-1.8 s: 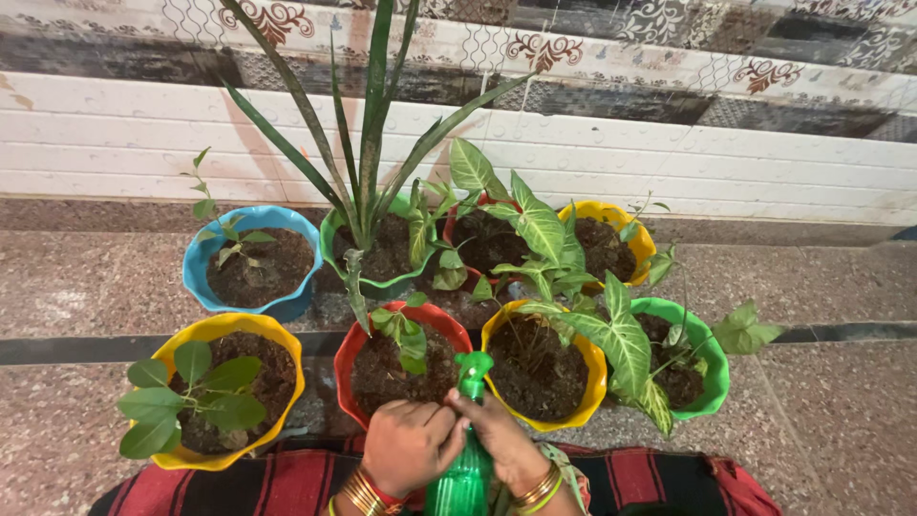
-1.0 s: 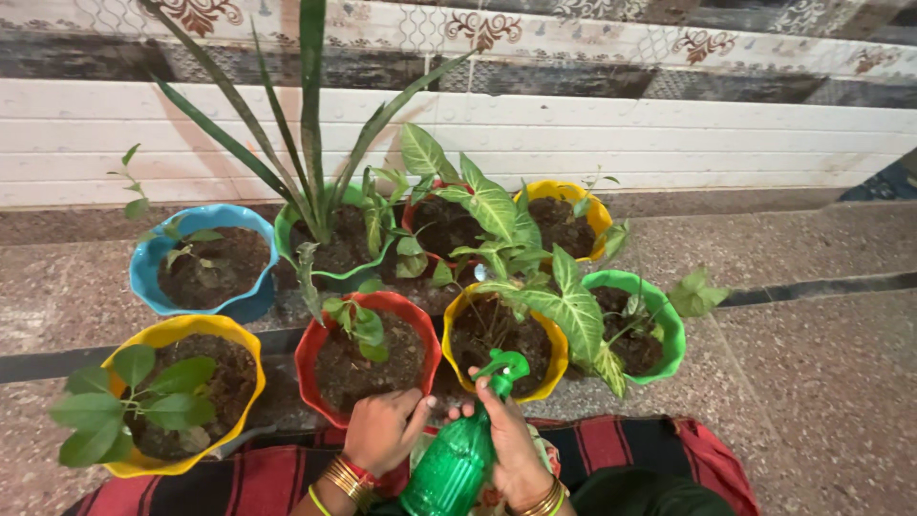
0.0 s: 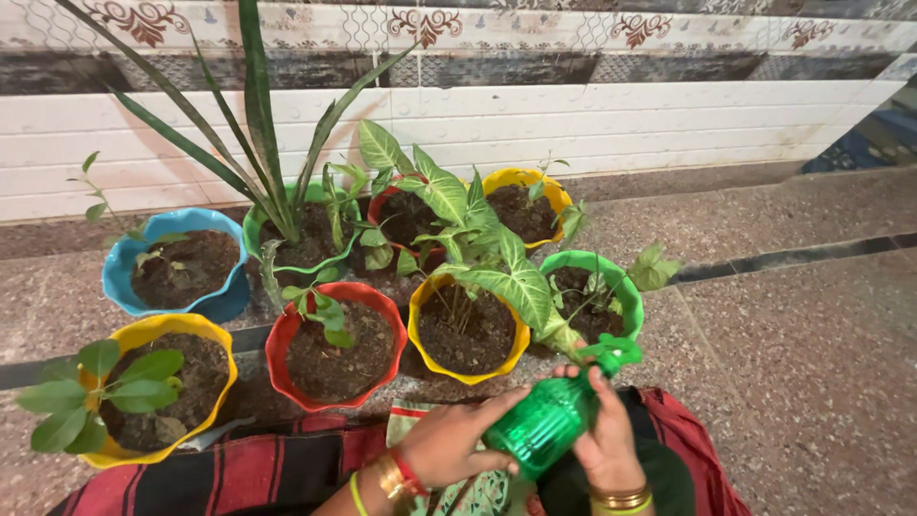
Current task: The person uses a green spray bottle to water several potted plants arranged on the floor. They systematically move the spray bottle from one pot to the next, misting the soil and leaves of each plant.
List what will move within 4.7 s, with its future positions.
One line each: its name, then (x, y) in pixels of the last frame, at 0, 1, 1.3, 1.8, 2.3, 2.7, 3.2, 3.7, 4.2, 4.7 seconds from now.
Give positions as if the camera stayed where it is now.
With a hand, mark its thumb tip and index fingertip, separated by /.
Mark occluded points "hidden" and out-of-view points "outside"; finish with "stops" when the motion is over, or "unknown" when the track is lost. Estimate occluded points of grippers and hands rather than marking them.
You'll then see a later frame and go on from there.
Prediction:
green spray bottle: (557, 411) (455, 480) (416, 438) (404, 359) (396, 341) (364, 297) (369, 308) (400, 338) (387, 386) (296, 376)
left hand: (518, 471)/(524, 384) outside/(391, 479) (360, 474)/(357, 456) (363, 407)/(353, 402) (363, 374)/(350, 345) (382, 368)/(341, 335) (382, 384)/(343, 355) (412, 406)/(361, 381) (422, 441)/(405, 412) (379, 439)/(364, 411)
right hand: (596, 368)/(579, 348) (469, 426)/(451, 406) (424, 380)/(397, 378) (382, 320)/(380, 335) (388, 310)/(377, 314) (341, 249)/(325, 233) (346, 263)/(341, 265) (380, 288)/(362, 311) (366, 362)/(351, 388) (281, 350)/(256, 363)

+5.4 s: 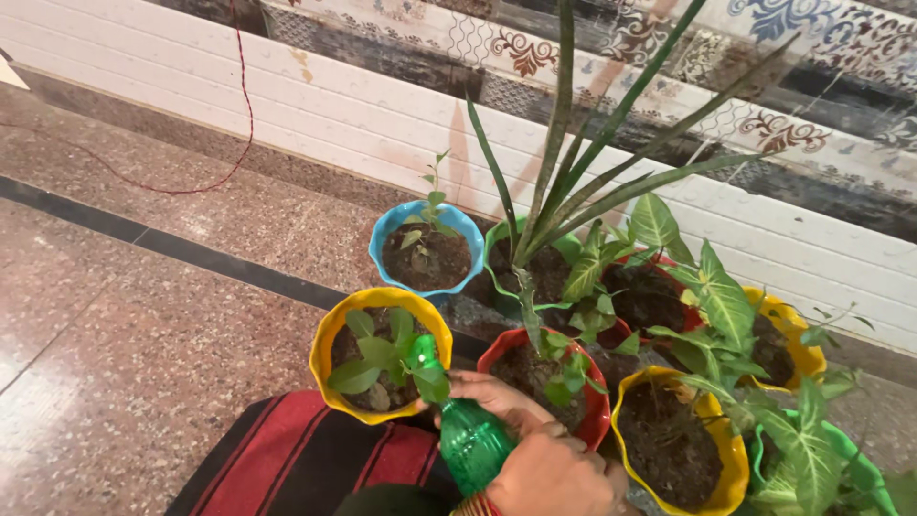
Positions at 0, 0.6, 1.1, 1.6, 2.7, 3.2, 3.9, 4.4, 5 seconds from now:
green spray bottle: (464, 427) (447, 329) (492, 422) (621, 493) (614, 377) (593, 356) (625, 366) (603, 445) outside
left hand: (598, 494)/(580, 482) (602, 430)/(574, 421) outside/(615, 509) outside (626, 461)/(641, 412) (610, 426)/(620, 389) (592, 417)/(621, 377) outside/(608, 404) outside/(660, 507)
right hand: (443, 387)/(421, 383) (447, 283)/(437, 294) (481, 366)/(466, 360) (619, 469)/(595, 450) (607, 331)/(585, 330) (581, 319)/(570, 323) (637, 322)/(625, 329) (626, 394)/(620, 393) (678, 513)/(662, 498)

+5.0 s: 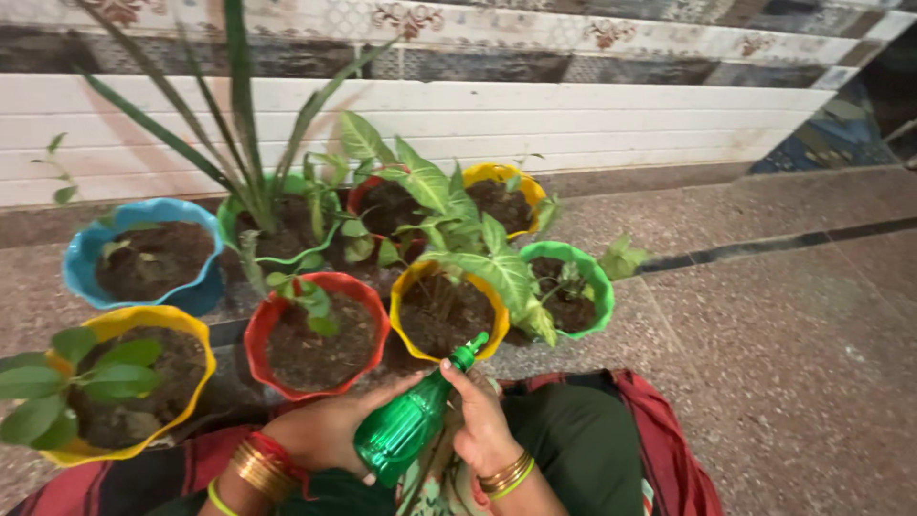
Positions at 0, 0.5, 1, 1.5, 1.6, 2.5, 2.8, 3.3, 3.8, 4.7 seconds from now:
green spray bottle: (414, 416) (604, 369) (611, 344) (541, 248) (535, 249) (498, 294) (407, 284) (380, 268) (377, 285) (403, 392)
left hand: (368, 486)/(421, 368) (604, 440)/(599, 325) (609, 404)/(608, 312) (550, 290)/(544, 239) (539, 291)/(529, 246) (461, 369)/(474, 305) (393, 366)/(383, 297) (365, 320)/(348, 270) (352, 351)/(343, 276) (374, 461)/(381, 364)
right hand: (447, 364)/(440, 360) (612, 314)/(596, 317) (615, 297)/(597, 300) (538, 208)/(520, 219) (531, 212)/(516, 225) (504, 241)/(506, 207) (396, 234)/(403, 204) (375, 224)/(377, 240) (379, 235)/(382, 241) (428, 342)/(410, 345)

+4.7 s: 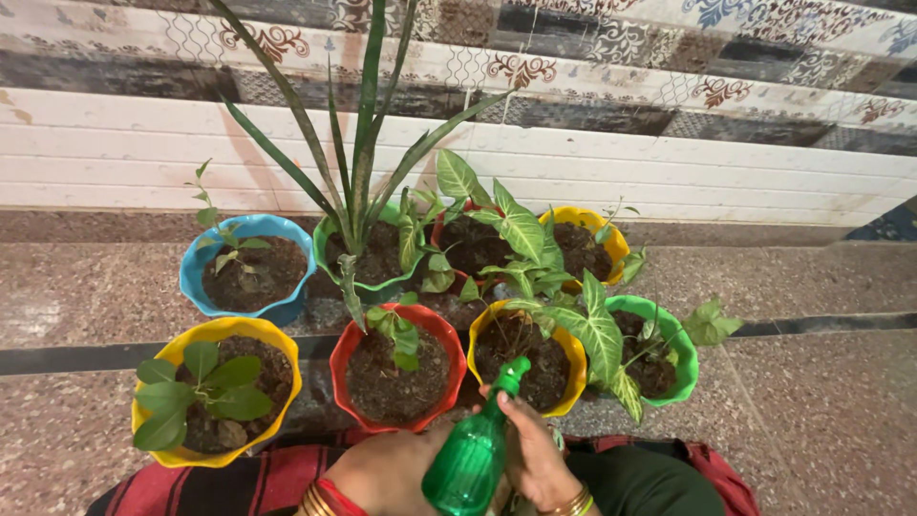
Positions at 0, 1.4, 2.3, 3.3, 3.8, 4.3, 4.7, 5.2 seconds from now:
green spray bottle: (474, 446) (426, 316) (297, 328) (322, 340) (344, 413) (448, 441) (434, 448) (472, 479)
left hand: outside/(457, 414) (453, 374)/(412, 321) (267, 391)/(192, 336) (330, 389)/(324, 341) (381, 477)/(382, 414) (471, 497)/(497, 492) outside/(473, 440) outside/(480, 443)
right hand: (501, 394)/(480, 393) (402, 273)/(391, 294) (320, 238)/(286, 260) (315, 296)/(286, 316) (332, 361)/(301, 379) (447, 403)/(413, 416) (439, 379)/(401, 399) (504, 424)/(481, 410)

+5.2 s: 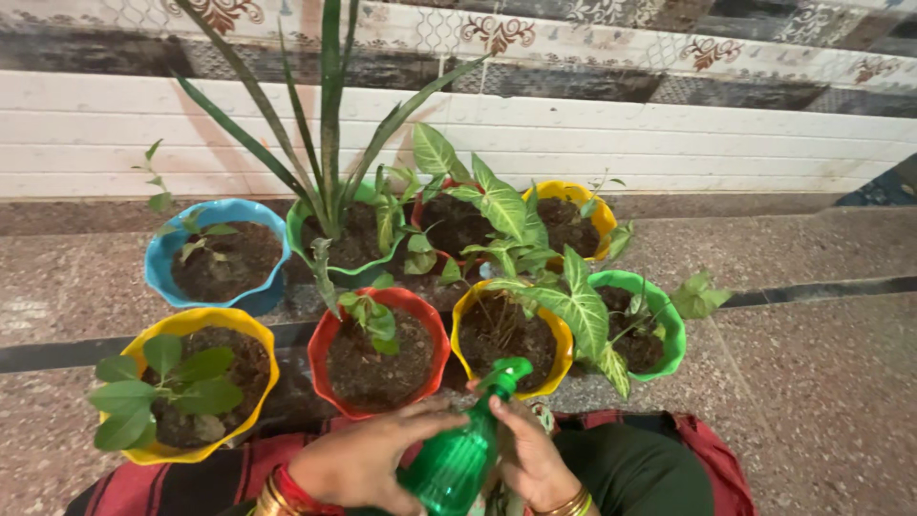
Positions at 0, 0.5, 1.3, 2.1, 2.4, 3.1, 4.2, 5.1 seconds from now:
green spray bottle: (461, 451) (484, 440) (690, 403) (681, 328) (637, 283) (625, 297) (455, 278) (427, 357)
left hand: outside/(468, 415) (436, 510)/(474, 405) (688, 461)/(667, 385) (675, 393)/(656, 317) (653, 317)/(647, 268) (615, 353)/(605, 291) (435, 332)/(416, 289) (424, 440)/(391, 380)
right hand: (494, 396)/(472, 384) (516, 393)/(505, 391) (693, 348)/(670, 359) (688, 280)/(667, 278) (628, 239)/(611, 253) (624, 250)/(609, 261) (454, 231)/(454, 246) (457, 315)/(438, 317)

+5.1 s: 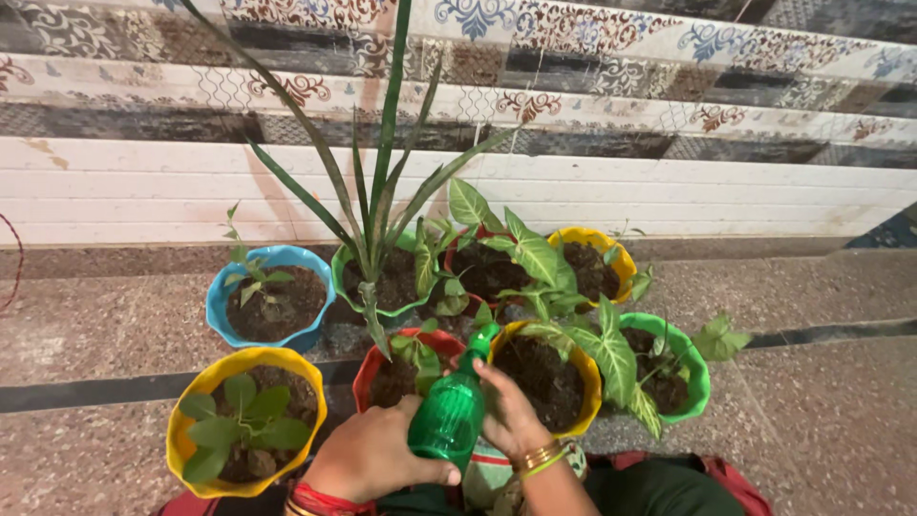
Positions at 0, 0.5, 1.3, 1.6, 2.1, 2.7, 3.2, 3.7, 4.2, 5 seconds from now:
green spray bottle: (453, 401) (522, 467) (494, 441) (473, 438) (476, 385) (432, 330) (455, 322) (300, 389) (299, 361) (341, 450)
left hand: (456, 480)/(421, 423) outside/(493, 459) outside/(458, 426) (473, 505)/(460, 416) (490, 464)/(460, 370) (463, 382)/(427, 329) (478, 411)/(444, 331) (307, 459)/(261, 369) (308, 416)/(261, 357) (344, 492)/(312, 429)
right hand: (478, 361)/(460, 362) (549, 432)/(530, 420) (494, 392)/(468, 395) (461, 390)/(435, 404) (465, 338)/(447, 345) (419, 295)/(405, 312) (441, 264)/(418, 261) (303, 320)/(282, 327) (304, 305)/(272, 327) (352, 386)/(320, 414)

